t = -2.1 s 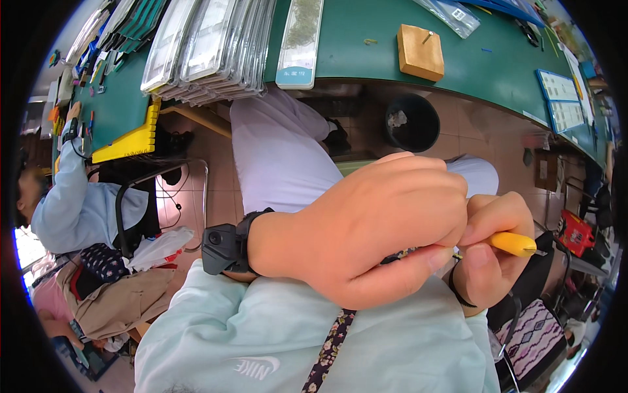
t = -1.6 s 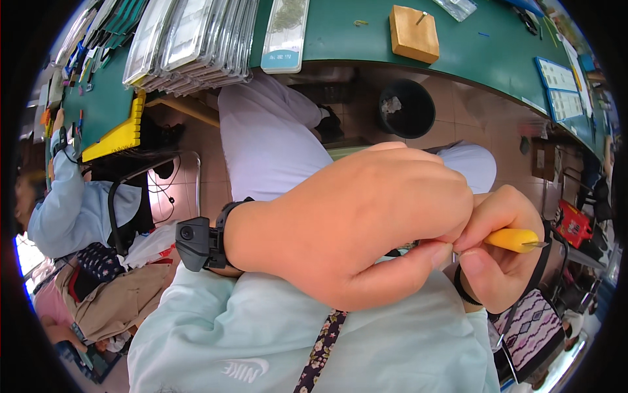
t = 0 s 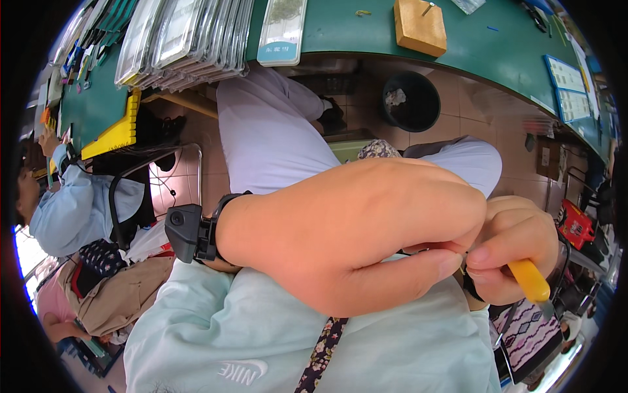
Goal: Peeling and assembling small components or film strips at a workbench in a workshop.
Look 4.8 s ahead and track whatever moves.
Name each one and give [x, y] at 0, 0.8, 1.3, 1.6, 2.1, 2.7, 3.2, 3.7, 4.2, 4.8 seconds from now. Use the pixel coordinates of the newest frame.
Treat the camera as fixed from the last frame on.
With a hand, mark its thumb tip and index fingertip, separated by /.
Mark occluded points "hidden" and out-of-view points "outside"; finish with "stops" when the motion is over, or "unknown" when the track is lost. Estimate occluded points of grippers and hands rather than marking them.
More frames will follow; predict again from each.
yellow craft knife: [525, 275] [506, 300] [519, 290] [512, 293] [500, 287] [530, 263] [509, 221] [522, 231] [527, 232] [530, 253]
left hand: [440, 264]/[423, 259] [448, 259]/[422, 252] [442, 252]/[417, 244] [439, 251]/[414, 244] [441, 239]/[420, 238] [441, 212]/[429, 210] [440, 193]/[441, 192] [440, 211]/[457, 204] [442, 226]/[461, 218] [458, 271]/[459, 255]
right hand: [462, 277]/[465, 263] [439, 285]/[456, 261] [445, 288]/[467, 266] [443, 276]/[452, 260] [457, 257]/[456, 251] [481, 230]/[500, 228] [456, 220]/[472, 197] [468, 225]/[485, 209] [474, 247]/[483, 230] [467, 297]/[478, 256]

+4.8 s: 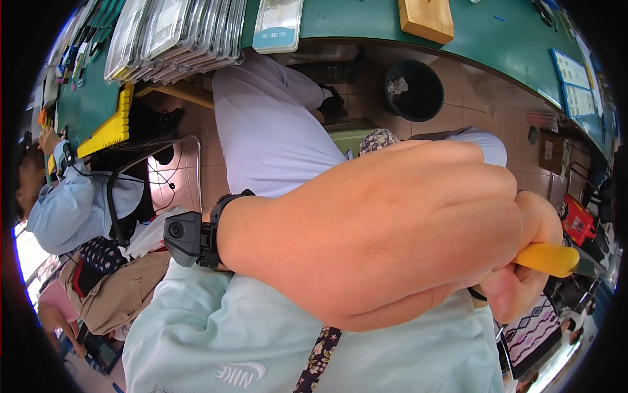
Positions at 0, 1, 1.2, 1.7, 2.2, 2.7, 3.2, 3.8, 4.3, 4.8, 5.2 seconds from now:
yellow craft knife: [543, 257] [548, 276] [546, 281] [533, 291] [530, 291] [531, 297] [533, 299] [474, 309] [451, 334] [456, 337] [473, 325]
left hand: [469, 276]/[471, 260] [477, 284]/[473, 270] [482, 290]/[476, 273] [485, 290]/[477, 271] [451, 283]/[455, 271] [432, 288]/[442, 290] [421, 287]/[439, 276] [430, 336]/[426, 301] [422, 334]/[419, 314] [417, 333]/[445, 322] [413, 326]/[463, 325]
right hand: [476, 302]/[489, 259] [463, 296]/[483, 281] [449, 297]/[476, 284] [454, 303]/[481, 296] [440, 296]/[475, 294] [432, 304]/[467, 287] [434, 303]/[464, 284] [433, 333]/[456, 270] [417, 325]/[452, 285] [429, 287]/[462, 264] [427, 304]/[465, 272]

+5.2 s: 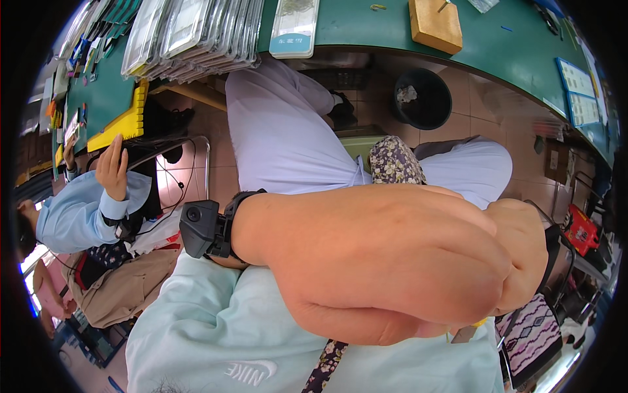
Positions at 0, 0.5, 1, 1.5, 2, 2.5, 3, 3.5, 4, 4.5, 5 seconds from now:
yellow craft knife: [477, 323] [464, 328] [462, 329] [476, 312] [485, 317] [477, 316] [478, 312] [486, 308] [486, 309] [484, 307] [478, 307]
tiny thin yellow-green component: hidden hidden hidden hidden [449, 334] [453, 330] [457, 327] [460, 323] hidden hidden hidden
left hand: [420, 320]/[469, 317] [418, 317]/[472, 312] [418, 311]/[465, 308] [422, 308]/[468, 303] [427, 320]/[469, 313] [424, 315]/[473, 306] [426, 314]/[472, 303] [441, 314]/[465, 305] [446, 315]/[467, 311] [440, 311]/[463, 304] [430, 312]/[442, 311]
right hand: [433, 302]/[469, 272] [444, 298]/[461, 256] [452, 308]/[459, 263] [446, 291]/[461, 256] [450, 296]/[465, 257] [454, 295]/[467, 250] [452, 294]/[471, 249] [454, 279]/[477, 236] [458, 294]/[471, 250] [447, 288]/[468, 246] [440, 286]/[466, 243]

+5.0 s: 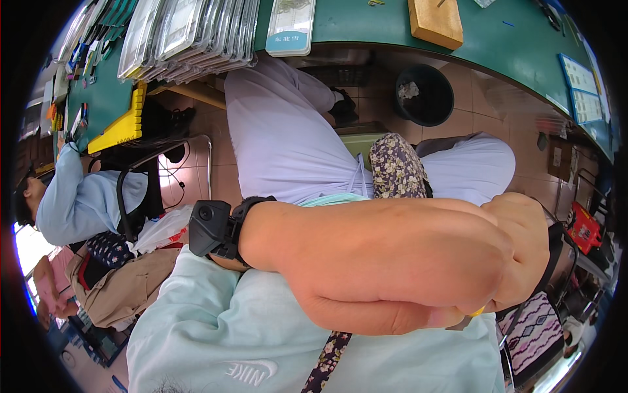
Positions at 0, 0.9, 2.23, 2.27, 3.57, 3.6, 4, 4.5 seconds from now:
yellow craft knife: [477, 311] [488, 315] [488, 305] [491, 303] [486, 297] [485, 298] [481, 298] [483, 303]
left hand: [425, 318]/[438, 318] [432, 326]/[455, 322] [455, 313]/[452, 306] [455, 311]/[452, 305] [452, 308]/[450, 300] [453, 309]/[450, 300] [445, 304]/[444, 299] [438, 312]/[436, 307]
right hand: [439, 288]/[465, 246] [449, 295]/[472, 246] [429, 282]/[463, 247] [430, 275]/[461, 243] [423, 294]/[460, 249] [421, 296]/[458, 250] [420, 309]/[461, 250] [432, 309]/[460, 260]

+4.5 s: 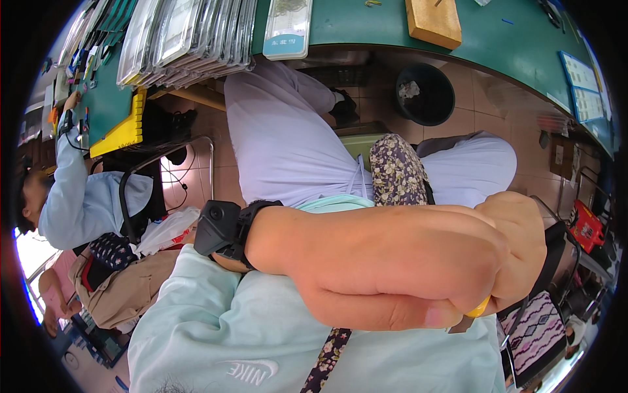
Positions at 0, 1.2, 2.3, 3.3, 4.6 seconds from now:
yellow craft knife: [478, 309] [490, 307] [499, 294] [513, 295] [475, 305]
left hand: [431, 318]/[430, 313] [449, 322]/[440, 316] [434, 316]/[447, 296] [454, 250]/[482, 260] [449, 329]/[441, 325]
right hand: [427, 314]/[456, 266] [415, 303]/[467, 255] [423, 325]/[475, 265] [455, 260]/[483, 254] [438, 354]/[449, 290]

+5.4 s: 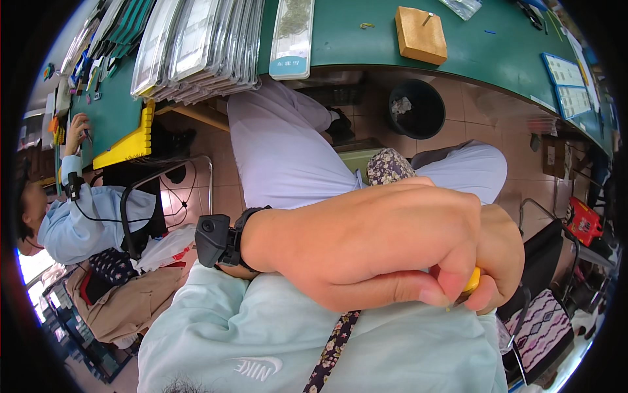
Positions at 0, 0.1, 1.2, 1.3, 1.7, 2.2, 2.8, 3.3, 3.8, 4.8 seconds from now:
yellow craft knife: [472, 280] [470, 281] [467, 288] [464, 293] [464, 303] [469, 287] [460, 289] [490, 277] [511, 287] [514, 291]
tiny thin yellow-green component: [447, 309] [447, 310] hidden hidden hidden [445, 311] [454, 255] [465, 285] [470, 276] [478, 259]
left hand: [444, 308]/[438, 306] [442, 311]/[439, 307] [442, 310]/[442, 307] [443, 303]/[443, 302] [443, 304]/[441, 303] [446, 307]/[440, 307] [449, 256]/[447, 249] [460, 285]/[451, 276] [464, 284]/[462, 281] [453, 255]/[464, 243]
right hand: [446, 329]/[442, 271] [443, 329]/[438, 271] [436, 323]/[436, 274] [434, 326]/[434, 278] [439, 341]/[452, 288] [436, 331]/[443, 273] [437, 315]/[472, 270] [432, 306]/[459, 259] [446, 295]/[478, 249] [449, 270]/[480, 247]

